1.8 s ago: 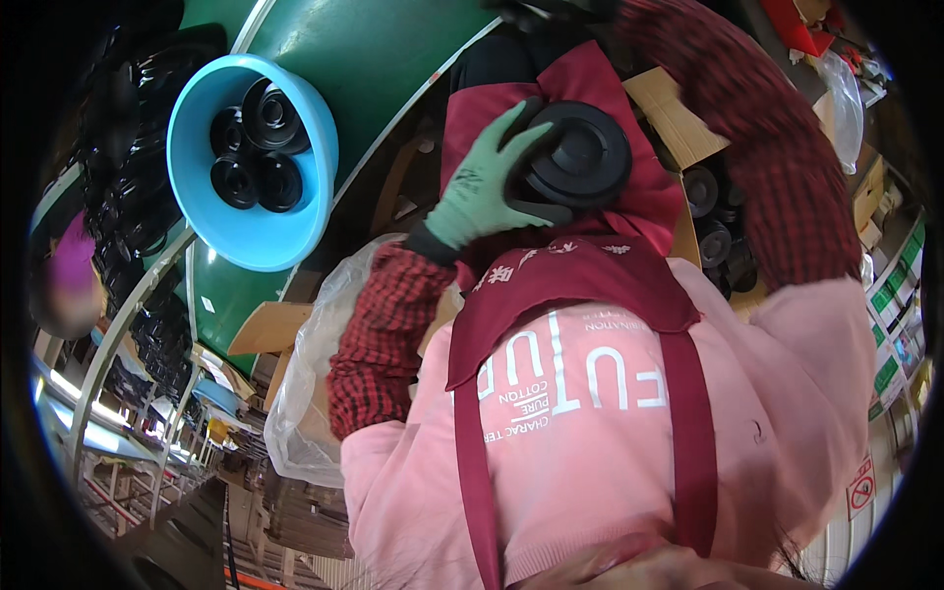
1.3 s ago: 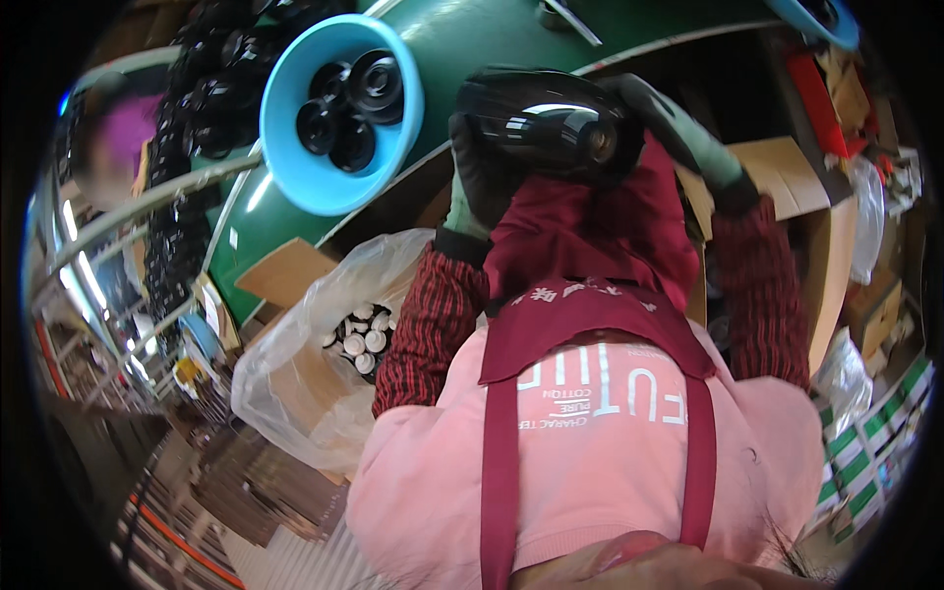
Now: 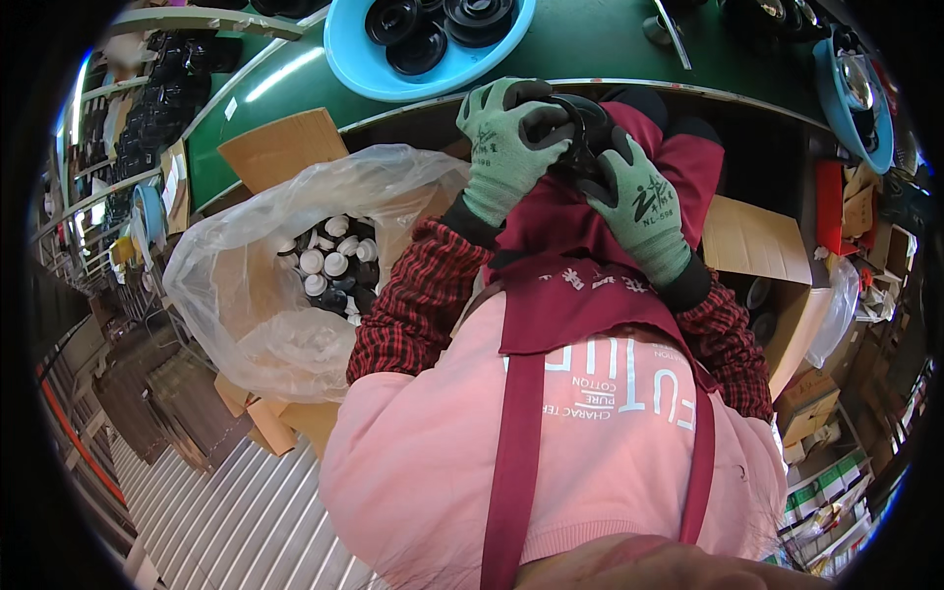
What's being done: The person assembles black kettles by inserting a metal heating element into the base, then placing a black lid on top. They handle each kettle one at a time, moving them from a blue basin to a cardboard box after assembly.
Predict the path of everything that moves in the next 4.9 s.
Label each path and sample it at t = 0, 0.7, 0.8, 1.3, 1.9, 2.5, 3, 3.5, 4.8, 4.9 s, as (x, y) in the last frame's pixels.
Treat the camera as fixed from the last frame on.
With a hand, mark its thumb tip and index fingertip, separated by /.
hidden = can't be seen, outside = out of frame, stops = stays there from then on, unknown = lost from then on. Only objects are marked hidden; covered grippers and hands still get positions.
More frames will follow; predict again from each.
glossy black kettle: (575, 133) (600, 60) (602, 28) (606, 31) (593, 31) (584, 21) (581, 22) (582, 27) (573, 18) (576, 20)
black and white kettle lid: hidden hidden hidden hidden (376, 123) outside outside (580, 0) outside outside
left hand: (564, 137)/(555, 117) (412, 226)/(403, 212) (370, 237)/(357, 234) (407, 242)/(389, 241) (379, 125)/(371, 104) (589, 27)/outside (571, 26)/outside (557, 28)/outside (599, 20)/outside (606, 10)/outside
right hand: (584, 187)/(602, 161) (641, 101)/(640, 81) (633, 66)/(633, 49) (632, 60)/(651, 44) (602, 63)/(625, 47) (571, 59)/(598, 44) (565, 58)/(595, 41) stops

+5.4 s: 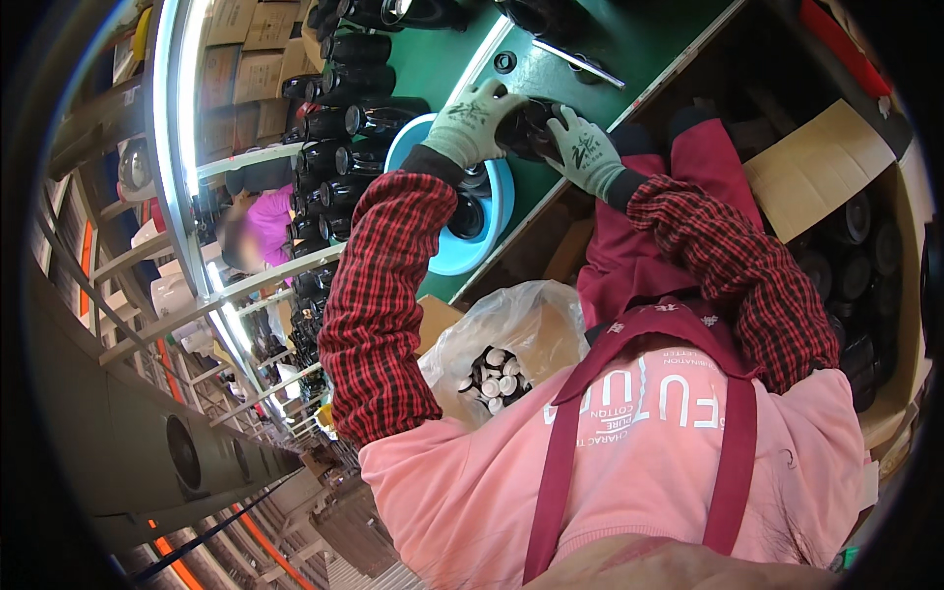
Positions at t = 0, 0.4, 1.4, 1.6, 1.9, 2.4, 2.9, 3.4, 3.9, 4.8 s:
glossy black kettle: (528, 127) (526, 124) (531, 126) (533, 127) (537, 123) (536, 137) (424, 76) (417, 74) (400, 83) (400, 83)
glossy black kettle: hidden hidden hidden hidden hidden (411, 21) (411, 21) (411, 21) (429, 49) (625, 286)
black and white kettle lid: (501, 118) (497, 113) (502, 118) (486, 113) (463, 106) (429, 97) (397, 90) hidden hidden hidden
left hand: (512, 151)/(520, 93) (519, 137)/(498, 93) (521, 137)/(498, 77) (536, 105)/(529, 78) (536, 131)/(493, 88) (521, 168)/(503, 110) (424, 104)/(396, 69) (405, 55)/(382, 35) (471, 77)/(474, 59) (571, 305)/(572, 280)
right hand: (543, 153)/(549, 124) (543, 152)/(549, 123) (544, 154)/(551, 122) (544, 154)/(549, 124) (551, 148)/(557, 123) (570, 144)/(567, 121) (443, 150)/(371, 110) (448, 201)/(401, 143) (567, 126)/(531, 68) (691, 303)/(686, 272)

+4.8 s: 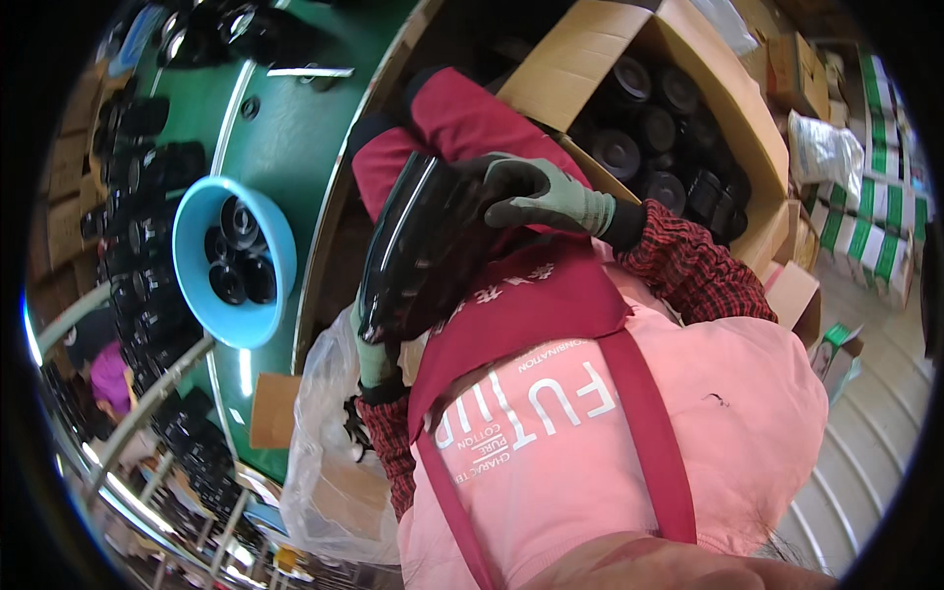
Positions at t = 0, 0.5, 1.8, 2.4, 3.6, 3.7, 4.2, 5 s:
glossy black kettle: (420, 243) (423, 232) (394, 233) (389, 233) (369, 264) (382, 261) (367, 249) (388, 238)
round black kettle base cap: hidden hidden (413, 170) (447, 153) (439, 176) (469, 178) (423, 192) (464, 160)
left hand: (391, 305)/(380, 283) (390, 287)/(381, 262) (405, 243)/(401, 219) (390, 265)/(376, 239) (356, 279)/(325, 249) (347, 285)/(315, 253) (401, 272)/(387, 242) (386, 276)/(357, 238)
right hand: (492, 215)/(471, 193) (582, 139)/(584, 118) (440, 245)/(368, 122) (439, 177)/(410, 106) (471, 216)/(386, 135) (460, 195)/(400, 153) (487, 242)/(375, 114) (454, 164)/(405, 118)

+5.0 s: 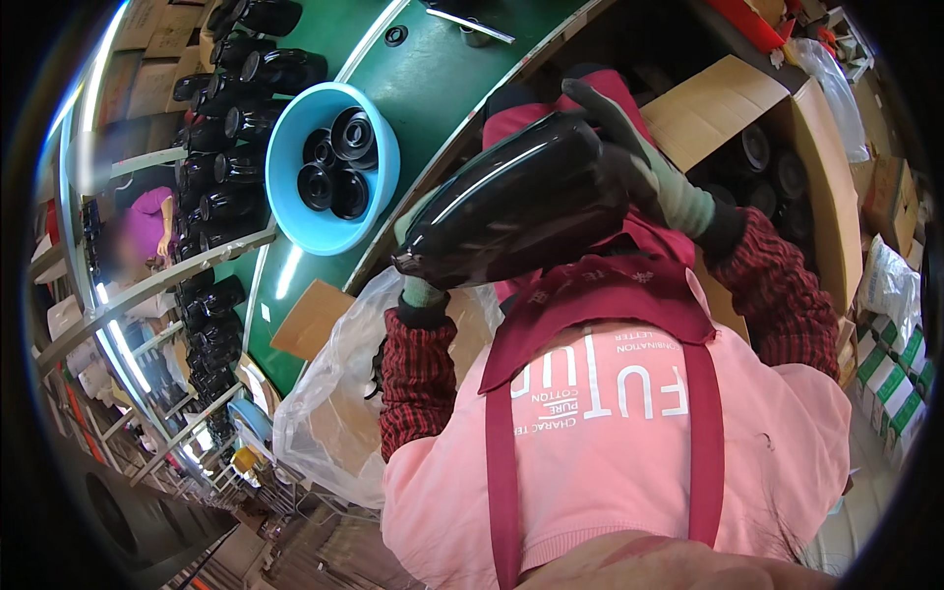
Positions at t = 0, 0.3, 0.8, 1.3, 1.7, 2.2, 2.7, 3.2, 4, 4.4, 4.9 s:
glossy black kettle: (513, 201) (536, 191) (605, 155) (604, 158) (553, 152) (559, 161) stops
metal T-handle wrench: (472, 28) (472, 28) (472, 28) (472, 28) (472, 28) (493, 80) (548, 121) (527, 123) (511, 148) (562, 134) (570, 150)
round black kettle base cap: (608, 159) (640, 164) (610, 154) (582, 146) (562, 141) (536, 137) (553, 151) (555, 138) (547, 179) (571, 163) (561, 175)
left hand: (486, 236)/(471, 191) (490, 209)/(465, 151) (615, 244)/(580, 178) (601, 251)/(575, 199) (577, 205)/(511, 143) (491, 135)/(450, 94) (538, 120)/(536, 107) (554, 104)/(571, 84) (511, 171)/(492, 139) (537, 164)/(550, 127) (576, 148)/(594, 143)
right hand: (601, 160)/(567, 101) (630, 129)/(585, 133) (657, 133)/(600, 131) (653, 123)/(628, 98) (528, 109)/(505, 70) (550, 77)/(528, 67) (580, 154)/(567, 115) (493, 238)/(447, 166) (487, 139)/(500, 129) (593, 156)/(606, 142) (569, 193)/(579, 202)

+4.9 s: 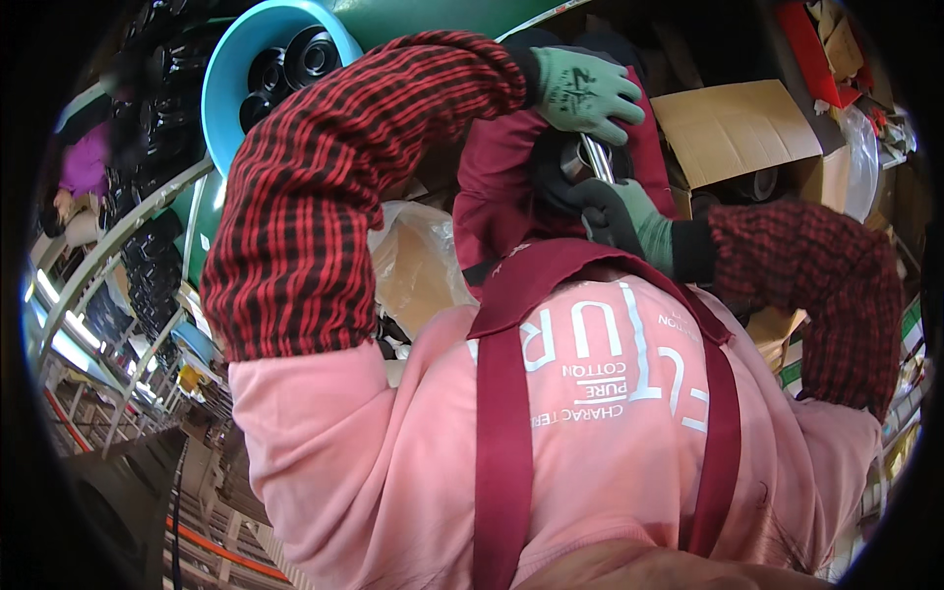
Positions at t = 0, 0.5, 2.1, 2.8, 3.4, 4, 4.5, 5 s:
glossy black kettle: (568, 174) (568, 174) (415, 14) (392, 17) (393, 15) (391, 16) (393, 15) (398, 11)
metal T-handle wrench: (593, 156) (593, 11) outside stops
black and white kettle lid: hidden hidden hidden hidden hidden hidden (357, 306) outside
round black kettle base cap: (568, 167) (588, 148) hidden hidden hidden hidden hidden hidden
left hand: (590, 134)/(613, 136) (497, 78)/(464, 17) (381, 262)/(367, 257) (359, 247)/(349, 253) (355, 244)/(344, 248) (358, 234)/(347, 237) (358, 292)/(353, 273) (384, 30)/outside
right hand: (570, 189)/(578, 201) (575, 50)/(588, 68) (479, 4)/outside (431, 31)/outside (431, 38)/(451, 2) (436, 36)/(456, 3) (431, 41)/(450, 7) (409, 54)/(426, 16)

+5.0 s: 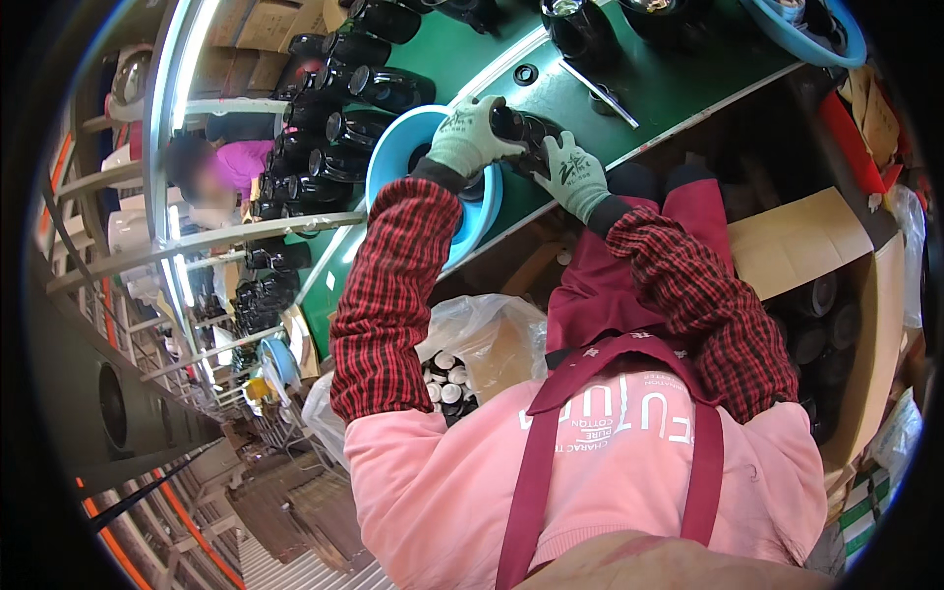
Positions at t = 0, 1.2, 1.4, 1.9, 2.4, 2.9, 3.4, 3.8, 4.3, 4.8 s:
glossy black kettle: (528, 140) (530, 145) (525, 141) (455, 55) (422, 67) (484, 13) stops
glossy black kettle: outside outside outside outside (467, 0) (514, 108) (589, 309) (600, 266) (612, 253) (588, 250)
black and white kettle lid: (500, 124) (512, 126) (486, 102) (433, 58) (407, 48) (383, 40) stops
left hand: (518, 152)/(499, 101) (548, 130)/(519, 79) (516, 168)/(519, 117) (429, 74)/(445, 34) (437, 61)/(425, 37) (502, 198)/(494, 166) (550, 316)/(551, 277) (567, 322)/(573, 284) (600, 317)/(601, 276) (572, 289)/(572, 253)
right hand: (535, 175)/(549, 146) (538, 178)/(551, 149) (547, 178)/(553, 147) (510, 30)/(518, 10) (490, 18)/(468, 6) (591, 140)/(578, 100) (658, 358)/(665, 310) (778, 336)/(810, 346) (759, 361)/(800, 370) (791, 323)/(825, 298)

